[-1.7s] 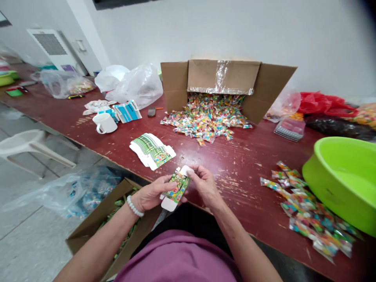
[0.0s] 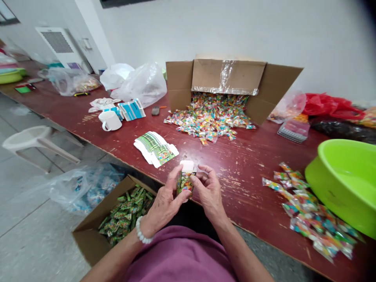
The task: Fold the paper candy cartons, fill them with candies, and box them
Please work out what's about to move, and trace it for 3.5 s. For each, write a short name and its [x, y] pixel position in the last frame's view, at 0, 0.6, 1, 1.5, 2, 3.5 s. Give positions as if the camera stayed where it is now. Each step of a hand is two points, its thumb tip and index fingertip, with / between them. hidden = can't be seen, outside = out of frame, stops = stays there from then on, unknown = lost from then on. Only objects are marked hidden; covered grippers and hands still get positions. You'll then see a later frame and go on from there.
green printed paper candy carton: [186, 182] [181, 195] [181, 192] [179, 194] [180, 194] [169, 202]
right hand: [192, 177]/[197, 169] [187, 179]/[190, 184] [186, 178]/[189, 175] [184, 181]/[184, 185] [185, 179]/[185, 183] [182, 184]/[182, 178]

